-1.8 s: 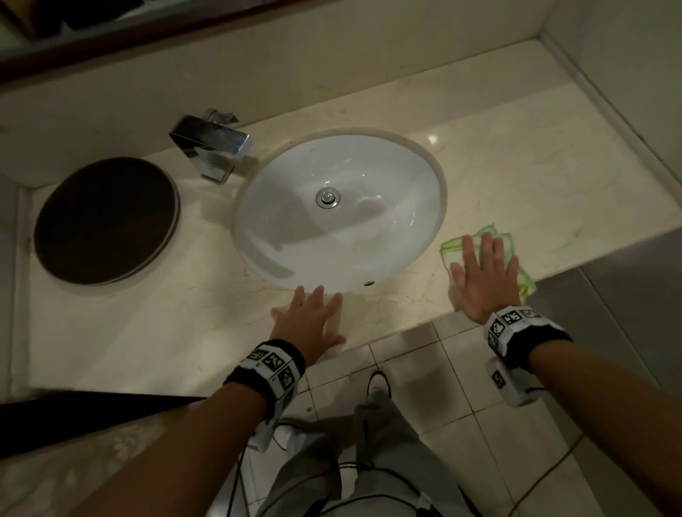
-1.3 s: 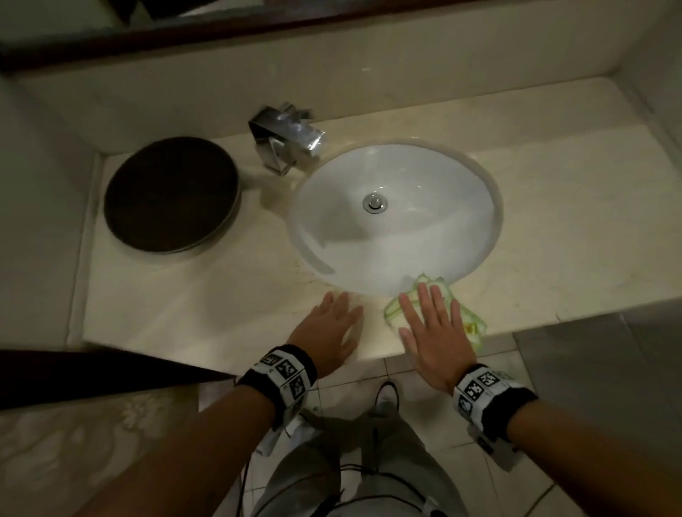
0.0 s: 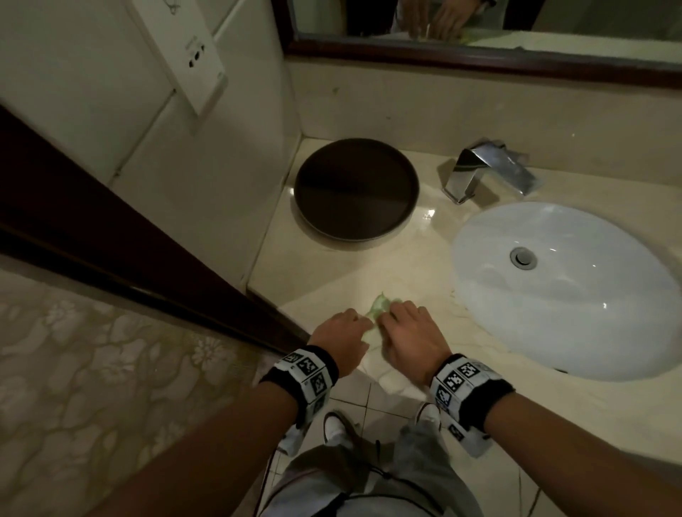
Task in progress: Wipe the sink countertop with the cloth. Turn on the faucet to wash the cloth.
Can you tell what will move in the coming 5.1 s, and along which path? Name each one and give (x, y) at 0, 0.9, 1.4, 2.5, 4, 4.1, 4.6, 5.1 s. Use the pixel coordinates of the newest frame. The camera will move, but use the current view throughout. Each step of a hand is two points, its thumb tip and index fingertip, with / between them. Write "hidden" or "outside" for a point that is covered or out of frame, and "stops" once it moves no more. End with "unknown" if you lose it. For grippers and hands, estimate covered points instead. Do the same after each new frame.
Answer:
white cloth with green trim: (379, 318) (550, 241) (526, 248) (524, 228) (514, 220) (519, 220) (509, 231) (504, 243)
left hand: (366, 340)/(371, 321) (545, 225)/(543, 220) (510, 219)/(516, 214) (480, 226)/(495, 222) (526, 239)/(516, 222) (529, 235)/(517, 219) (503, 233)/(508, 227) (523, 255)/(515, 246)
right hand: (390, 348)/(386, 330) (572, 213)/(565, 213) (519, 158)/(514, 178) (535, 222)/(529, 226) (531, 238)/(520, 224) (537, 234)/(522, 228) (518, 200)/(503, 218) (507, 219)/(500, 229)

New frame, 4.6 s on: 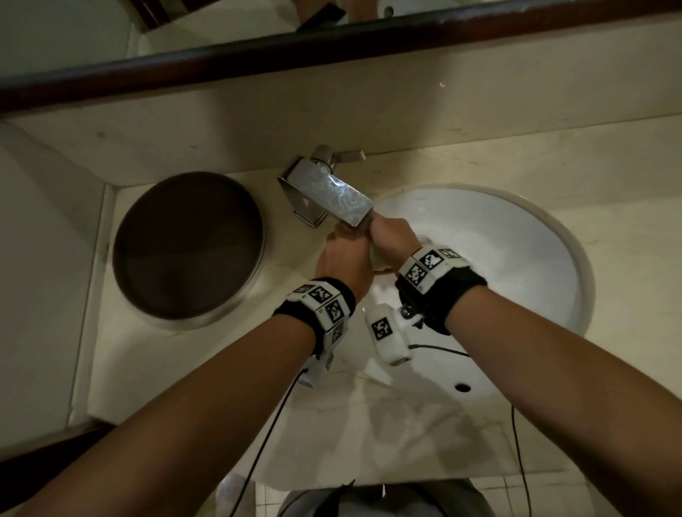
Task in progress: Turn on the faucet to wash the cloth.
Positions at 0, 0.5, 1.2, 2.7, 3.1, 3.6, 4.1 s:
white cloth with green trim: (372, 250) (367, 269) (383, 239) (384, 238) (379, 248) (372, 246) (371, 253)
left hand: (366, 254)/(371, 245) (387, 281)/(380, 270) (356, 235)/(364, 216) (372, 242)/(369, 237) (390, 261)/(377, 227) (381, 276)/(365, 239) (364, 253)/(370, 236)
right hand: (368, 214)/(365, 232) (364, 238)/(361, 251) (374, 258)/(381, 238) (421, 245)/(418, 221) (378, 228)/(376, 235) (378, 234)/(371, 234) (365, 221)/(360, 240)

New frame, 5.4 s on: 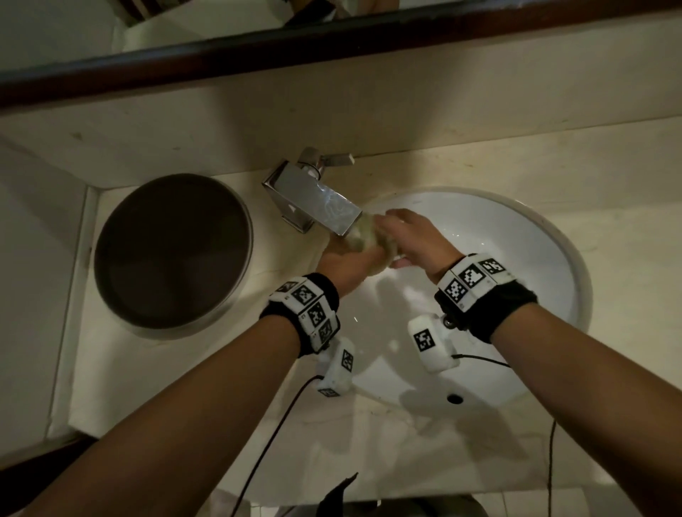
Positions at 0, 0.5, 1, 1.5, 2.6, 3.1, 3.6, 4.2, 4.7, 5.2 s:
white cloth with green trim: (371, 241) (380, 241) (367, 255) (370, 250) (360, 255) (363, 243) (353, 251) (358, 249) (373, 261) (367, 275)
left hand: (391, 245)/(379, 232) (372, 247)/(375, 241) (367, 251)/(367, 235) (392, 268)/(382, 252) (368, 272)/(363, 250) (359, 261)/(359, 255) (362, 278)/(360, 256) (373, 277)/(368, 247) (359, 261)/(368, 237) (379, 273)/(377, 271)
right hand: (373, 216)/(379, 218) (384, 225)/(382, 233) (382, 222)/(386, 204) (371, 226)/(367, 229) (359, 233)/(358, 248) (364, 218)/(370, 217) (349, 227)/(347, 227) (362, 229)/(357, 224) (364, 222)/(357, 241) (351, 238)/(352, 248)

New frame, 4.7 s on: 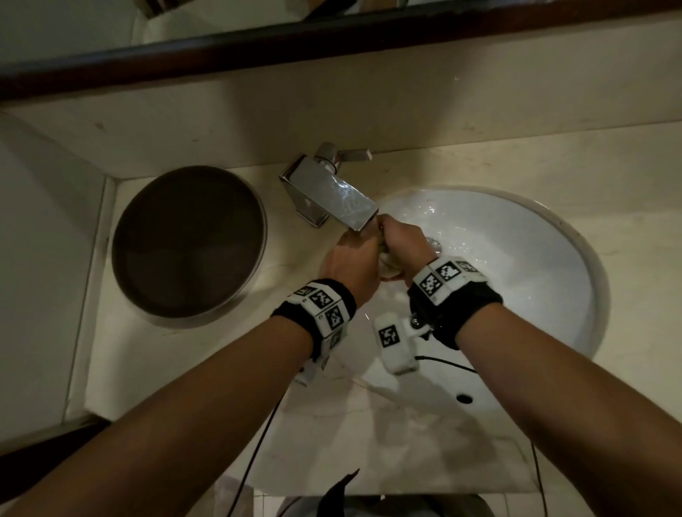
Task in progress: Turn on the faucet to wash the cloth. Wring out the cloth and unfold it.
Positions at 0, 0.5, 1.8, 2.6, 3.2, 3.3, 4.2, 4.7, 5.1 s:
white cloth with green trim: (387, 258) (380, 272) (362, 258) (455, 305) hidden hidden (452, 267) (469, 290) (471, 291)
left hand: (372, 257)/(382, 234) (393, 270)/(390, 268) (369, 286)/(355, 260) (433, 314)/(456, 275) (457, 251)/(464, 233) (462, 243)/(465, 230) (471, 318)/(474, 279) (433, 280)/(448, 248) (460, 279)/(448, 254)
right hand: (379, 218)/(372, 237) (366, 234)/(366, 244) (367, 212)/(363, 154) (452, 245)/(421, 278) (477, 214)/(458, 229) (481, 201)/(463, 232) (460, 214)/(481, 253) (496, 240)/(429, 278) (458, 252)/(437, 252)

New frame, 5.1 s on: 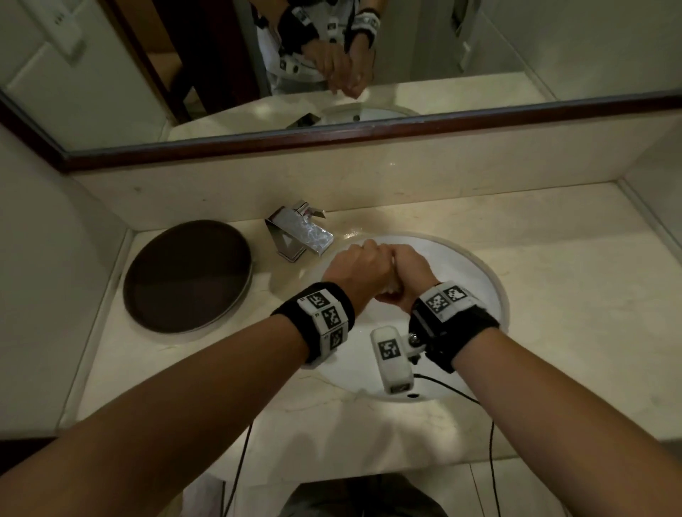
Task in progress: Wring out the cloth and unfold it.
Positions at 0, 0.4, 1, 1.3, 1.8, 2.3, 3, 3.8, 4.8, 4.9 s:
white cloth with green trim: (392, 281) (388, 273) (380, 261) (372, 274) (393, 298) (387, 287) (379, 271) (292, 311) (147, 341) (139, 335)
left hand: (383, 271)/(375, 257) (379, 243)/(380, 242) (391, 289)/(383, 286) (386, 299)/(389, 285) (364, 314)/(373, 282) (374, 284)/(371, 286) (398, 295)/(388, 290) (295, 314)/(291, 305) (135, 316)/(131, 330) (129, 317)/(121, 327)
right hand: (381, 255)/(369, 258) (392, 216)/(383, 231) (378, 234)/(388, 250) (371, 241)/(372, 249) (383, 267)/(372, 281) (381, 255)/(390, 268) (379, 246)/(381, 262) (300, 295)/(292, 297) (168, 311)/(177, 313) (161, 310)/(174, 313)

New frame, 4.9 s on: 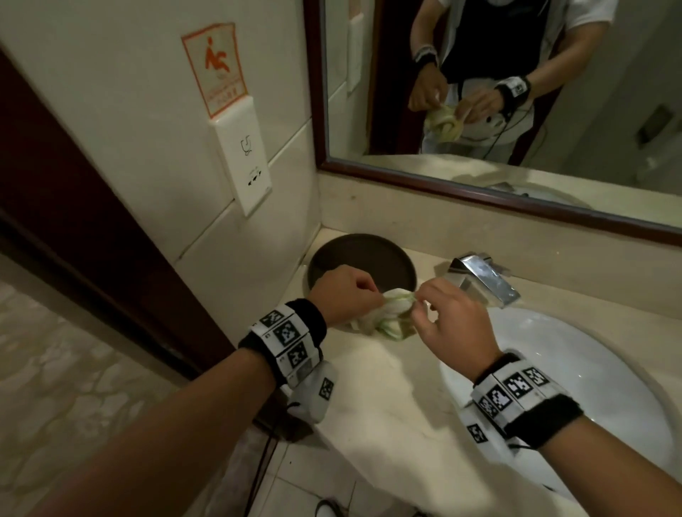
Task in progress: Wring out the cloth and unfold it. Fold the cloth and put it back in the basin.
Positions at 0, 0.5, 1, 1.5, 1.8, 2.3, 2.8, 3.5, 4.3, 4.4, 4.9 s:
white cloth with green trim: (388, 314) (408, 325) (418, 328) (430, 325) (426, 330) (421, 346) (416, 303) (394, 395) (377, 384) (378, 386) (381, 388)
left hand: (383, 297)/(379, 303) (405, 286)/(401, 287) (423, 276)/(414, 277) (409, 332)/(400, 322) (396, 329)/(382, 324) (354, 329)/(349, 339) (353, 273)/(352, 291) (337, 363)/(338, 363) (339, 390)/(304, 360) (336, 395)/(308, 371) (335, 391)/(334, 389)
right hand: (417, 303)/(417, 309) (437, 277)/(433, 286) (467, 265)/(456, 279) (475, 257)/(472, 276) (477, 271)/(479, 292) (477, 291)/(484, 303) (485, 276)/(489, 291) (450, 368)/(451, 378) (417, 398)/(426, 388) (414, 413)/(423, 407) (422, 406)/(430, 399)

